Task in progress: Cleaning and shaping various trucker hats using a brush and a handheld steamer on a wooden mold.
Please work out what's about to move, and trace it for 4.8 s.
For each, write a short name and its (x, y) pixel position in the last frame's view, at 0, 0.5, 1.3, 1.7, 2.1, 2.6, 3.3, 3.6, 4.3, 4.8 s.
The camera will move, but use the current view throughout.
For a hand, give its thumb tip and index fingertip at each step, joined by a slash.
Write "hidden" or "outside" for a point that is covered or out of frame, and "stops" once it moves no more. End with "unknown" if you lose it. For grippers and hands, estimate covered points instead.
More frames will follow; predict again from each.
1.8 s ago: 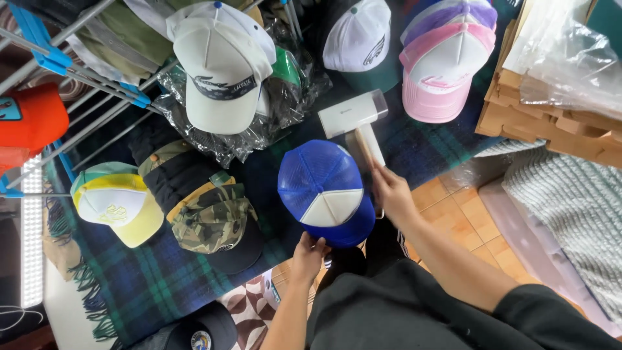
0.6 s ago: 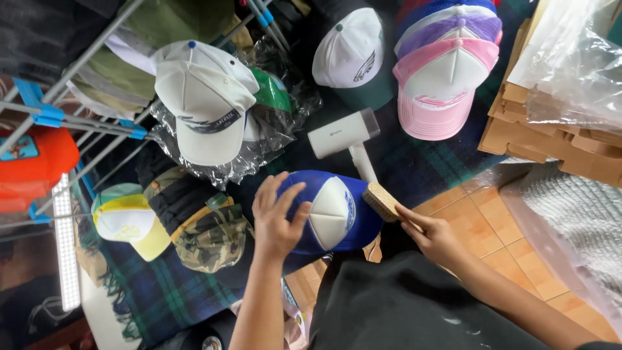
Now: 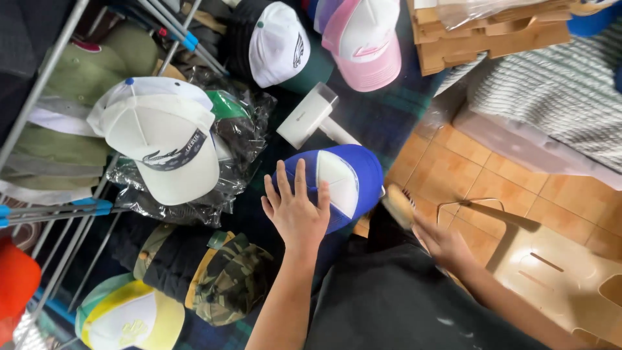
blue and white trucker hat: (330, 185) (337, 180) (341, 179) (335, 190) (334, 186) (325, 192) (300, 211) (304, 206) (327, 185) (329, 198)
wooden brush: (402, 212) (366, 150) (367, 162) (310, 143) (394, 181) (370, 212) (322, 153) (391, 180) (384, 113) (396, 119)
left hand: (323, 184)/(300, 162) (325, 184)/(302, 161) (315, 184)/(301, 163) (312, 184)/(293, 165) (319, 183)/(299, 165) (314, 188)/(299, 167) (270, 233)/(276, 202) (284, 253)/(286, 232) (363, 220)/(362, 213) (349, 231)/(349, 230)
right hand: (418, 231)/(413, 213) (369, 175)/(368, 156) (367, 196)/(366, 174) (321, 151)/(307, 141) (404, 202)/(401, 182) (379, 237)/(378, 218) (345, 165)/(341, 142) (404, 186)/(402, 180) (396, 122)/(393, 118) (344, 144)/(343, 125)

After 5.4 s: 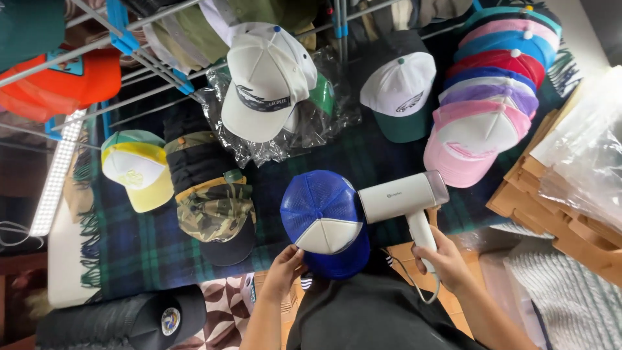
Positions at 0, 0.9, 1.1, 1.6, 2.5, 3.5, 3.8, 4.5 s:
white handheld steamer: (403, 197) (368, 190) (361, 174) (319, 142) (391, 168) (256, 162) (239, 189) (283, 167)
left hand: (302, 250)/(302, 254) (308, 256)/(308, 257) (307, 257)/(308, 257) (311, 254)/(314, 252) (314, 250)/(316, 243) (295, 260)/(304, 253) (283, 267)/(292, 257) (293, 254)/(302, 251)
right hand: (413, 250)/(410, 235) (403, 242)/(410, 209) (402, 219)/(409, 180) (373, 161)/(366, 129) (421, 207)/(419, 199) (299, 181)/(292, 151) (288, 196)/(272, 169) (335, 197)/(328, 156)

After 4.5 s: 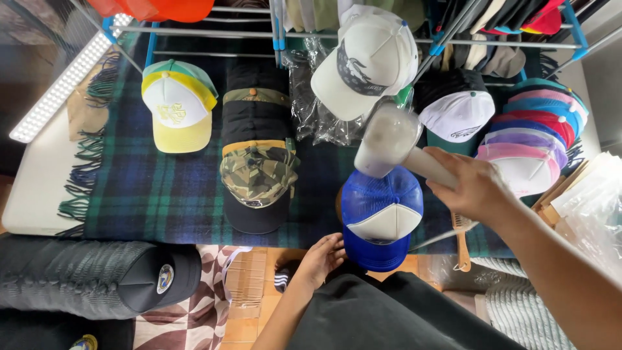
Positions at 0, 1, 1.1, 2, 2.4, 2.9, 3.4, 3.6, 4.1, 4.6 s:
white handheld steamer: (389, 142) (375, 187) (396, 174) (465, 198) (467, 211) (472, 255) (409, 277) (400, 275) (401, 283) (462, 280)
left hand: (336, 234)/(341, 234) (306, 220)/(328, 219) (308, 219)/(330, 218) (337, 227)/(341, 233) (337, 226)/(342, 226) (336, 223)/(345, 228) (335, 227)/(351, 239) (337, 232)/(352, 244) (341, 234)/(354, 245) (335, 237)/(348, 246)
right hand: (430, 183)/(428, 146) (421, 222)/(411, 192) (436, 217)/(435, 182) (477, 240)/(467, 229) (474, 253)/(467, 243) (453, 305)/(456, 299) (390, 325)/(406, 315) (378, 324)/(392, 309) (385, 332)/(399, 319) (436, 318)/(432, 324)

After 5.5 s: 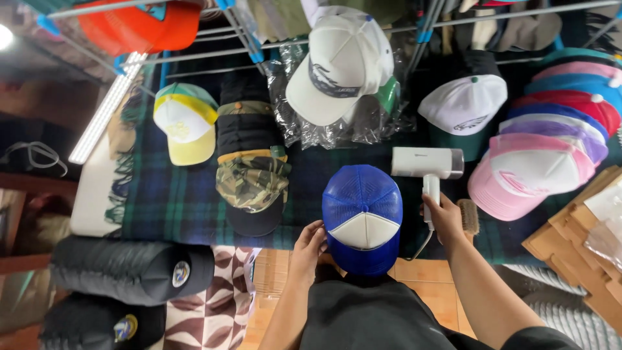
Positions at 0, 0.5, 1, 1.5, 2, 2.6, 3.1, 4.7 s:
blue and white trucker hat: (363, 220) (363, 219) (362, 219) (402, 302) (381, 249) (368, 237) (364, 237) (383, 262)
left hand: (321, 228)/(324, 223) (322, 216)/(319, 206) (321, 222)/(316, 198) (356, 294)/(353, 281) (339, 248)/(339, 245) (328, 222)/(328, 220) (321, 217)/(317, 214) (329, 245)/(352, 246)
right hand: (424, 195)/(423, 197) (400, 223)/(401, 202) (411, 220)/(416, 194) (462, 279)/(462, 270) (422, 212)/(427, 207) (407, 206)/(404, 202) (409, 205)/(409, 191) (417, 254)/(409, 245)

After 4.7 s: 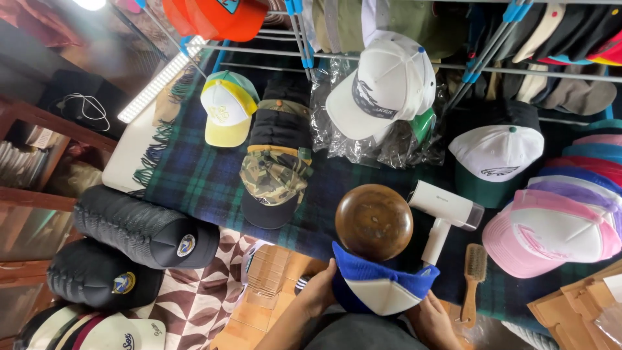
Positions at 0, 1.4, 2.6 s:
blue and white trucker hat: (382, 286) (215, 128) (198, 106)
left hand: (333, 255)/(355, 263) (212, 165)/(215, 161) (245, 158)/(252, 153)
right hand: (417, 289)/(411, 277) (327, 184)/(325, 176) (363, 210)/(365, 202)

